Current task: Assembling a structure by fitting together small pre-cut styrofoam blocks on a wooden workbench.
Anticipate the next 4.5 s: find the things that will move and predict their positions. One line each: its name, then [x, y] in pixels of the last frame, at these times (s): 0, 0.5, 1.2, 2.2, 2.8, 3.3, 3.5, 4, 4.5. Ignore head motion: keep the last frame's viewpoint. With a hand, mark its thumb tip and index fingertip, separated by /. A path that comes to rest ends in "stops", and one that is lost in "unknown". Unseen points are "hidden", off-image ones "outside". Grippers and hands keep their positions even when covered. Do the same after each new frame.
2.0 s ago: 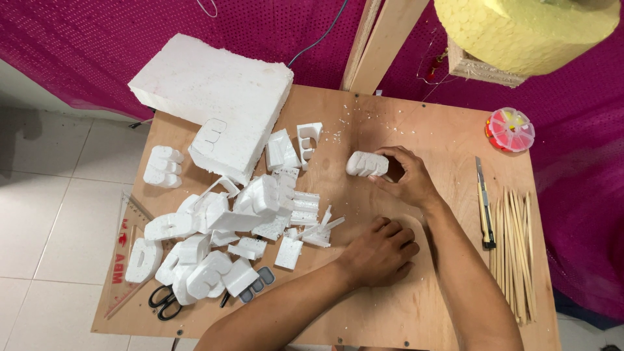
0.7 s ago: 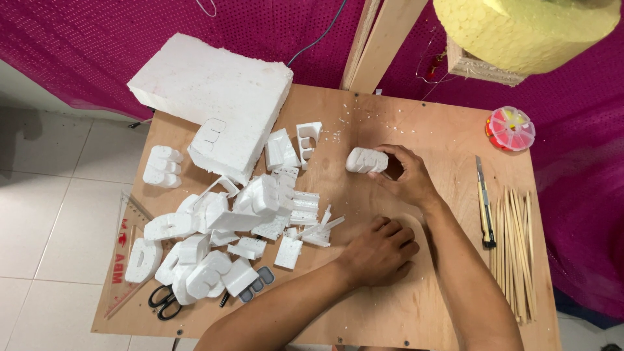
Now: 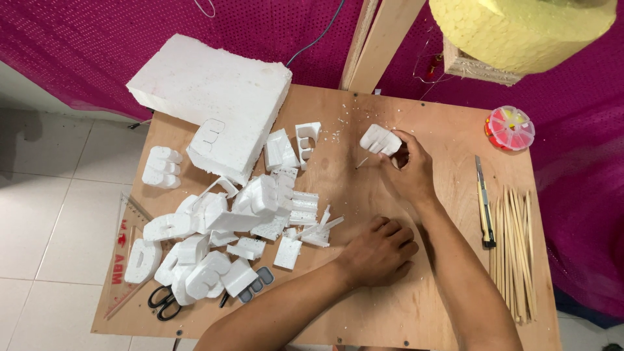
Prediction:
white foam letter E: [380, 140] [393, 144] [401, 224] [403, 231] [404, 232] [400, 240] [406, 235] [407, 245] [402, 237]
tiny white foam sliver: [363, 162] [363, 162] [363, 162] [363, 166] [373, 165] [440, 180] [427, 213] [287, 250] hidden
left hand: [411, 260]/[407, 248] [407, 260]/[408, 247] [409, 259]/[400, 254] [418, 274]/[407, 269] [411, 269]/[401, 266] [392, 268]/[407, 238] [396, 261]/[413, 234] [410, 258]/[405, 244] [396, 253]/[407, 220]
right hand: [383, 157]/[392, 134] [397, 156]/[405, 125] [409, 222]/[407, 181] [364, 165]/[364, 158] [374, 163]/[376, 157] [445, 178]/[447, 173] [425, 203]/[426, 204] [286, 234]/[312, 237] [488, 178]/[473, 198]

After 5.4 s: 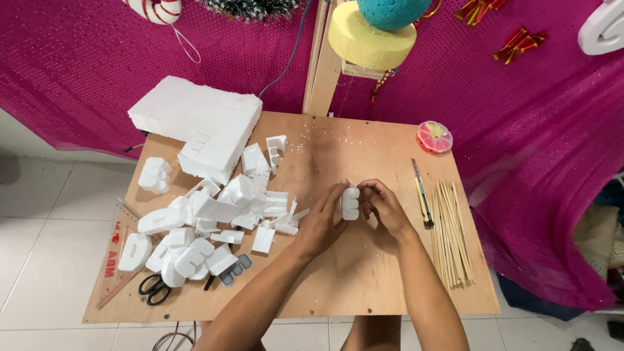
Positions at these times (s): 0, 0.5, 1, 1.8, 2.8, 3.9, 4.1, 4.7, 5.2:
white foam letter E: [350, 204] [353, 204] [348, 201] [339, 188] [331, 181] [329, 178] stops
left hand: [346, 217]/[349, 181] [350, 218]/[351, 182] [352, 223]/[338, 181] [398, 304]/[386, 307] [386, 228]/[384, 228] [387, 230]/[383, 229] [387, 230]/[383, 228] [388, 232]/[379, 230] [388, 232]/[378, 228]
right hand: [365, 190]/[358, 188] [360, 196]/[351, 184] [354, 231]/[348, 186] [336, 208]/[342, 171] [335, 201]/[335, 165] [329, 198]/[334, 163] stops

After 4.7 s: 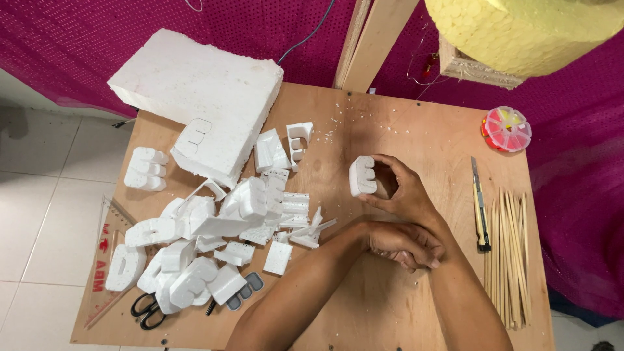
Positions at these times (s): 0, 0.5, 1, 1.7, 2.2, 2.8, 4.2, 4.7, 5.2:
white foam letter E: [363, 175] [363, 174] [363, 174] [362, 172] [363, 171] [363, 169] [362, 166] stops
right hand: [362, 201]/[372, 157] [361, 200]/[372, 157] [361, 199]/[372, 156] [360, 196]/[372, 154] [360, 196]/[373, 153] [361, 194]/[374, 151] [360, 191]/[374, 148] stops

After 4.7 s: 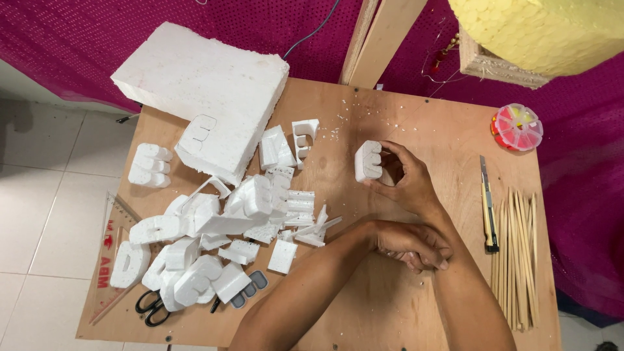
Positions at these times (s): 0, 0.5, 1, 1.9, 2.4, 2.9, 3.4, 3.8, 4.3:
right hand: [365, 185]/[380, 142] [364, 184]/[380, 141] [365, 183]/[380, 141] [364, 180]/[381, 139] [364, 178]/[382, 137] [364, 176]/[382, 137] stops

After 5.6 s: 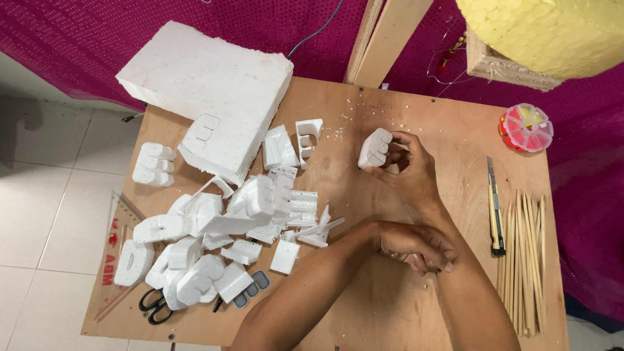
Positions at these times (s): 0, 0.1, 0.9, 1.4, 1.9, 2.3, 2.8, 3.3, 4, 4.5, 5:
white foam letter E: [374, 148] [375, 148] [423, 139] [404, 205] [393, 232] [401, 229] [423, 207] [397, 220] [387, 224] [364, 194] [364, 190]
thin curved foam offcut: hidden hidden hidden hidden [383, 230] [385, 229] [283, 264] [280, 269] [258, 261] stops
left hand: [451, 273]/[435, 263] [450, 273]/[434, 261] [449, 273]/[431, 262] [384, 251]/[376, 254] [394, 245]/[375, 214] [392, 241]/[372, 212] [306, 248]/[280, 236] [285, 274]/[283, 254] outside [423, 350]/[420, 349] [373, 247]/[351, 212]
right hand: [367, 169]/[392, 136] [367, 168]/[393, 137] [408, 154]/[444, 133] [390, 226]/[425, 192] [392, 248]/[408, 217] [400, 248]/[420, 219] [416, 231]/[447, 195] [392, 245]/[413, 202] [397, 247]/[401, 209] [373, 215]/[378, 191] [380, 221]/[380, 184]

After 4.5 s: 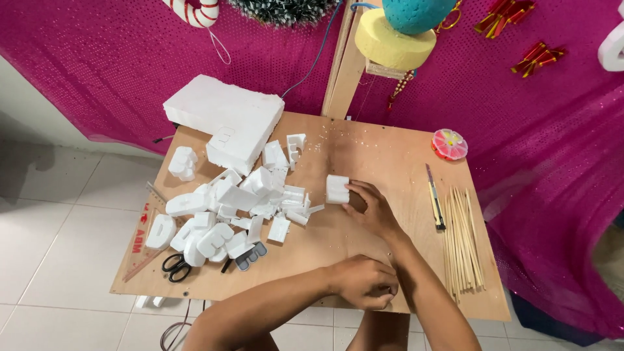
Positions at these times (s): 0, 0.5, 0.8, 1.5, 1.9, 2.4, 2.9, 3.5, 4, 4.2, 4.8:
white foam letter E: [337, 189] [337, 185] [338, 184] [337, 180] [337, 178] [336, 177] [337, 177] [338, 174] stops
left hand: [388, 295]/[386, 297] [345, 219]/[327, 192] [345, 217]/[328, 188] [337, 208]/[327, 182] [336, 208]/[328, 182] [335, 207]/[327, 181] [336, 206]/[327, 180] stops
right hand: [345, 206]/[347, 186] [351, 210]/[348, 180] [348, 203]/[346, 183] [348, 197]/[346, 177] [348, 195]/[346, 174] [346, 193]/[345, 172] [348, 192]/[345, 172] [347, 191]/[346, 171] stops

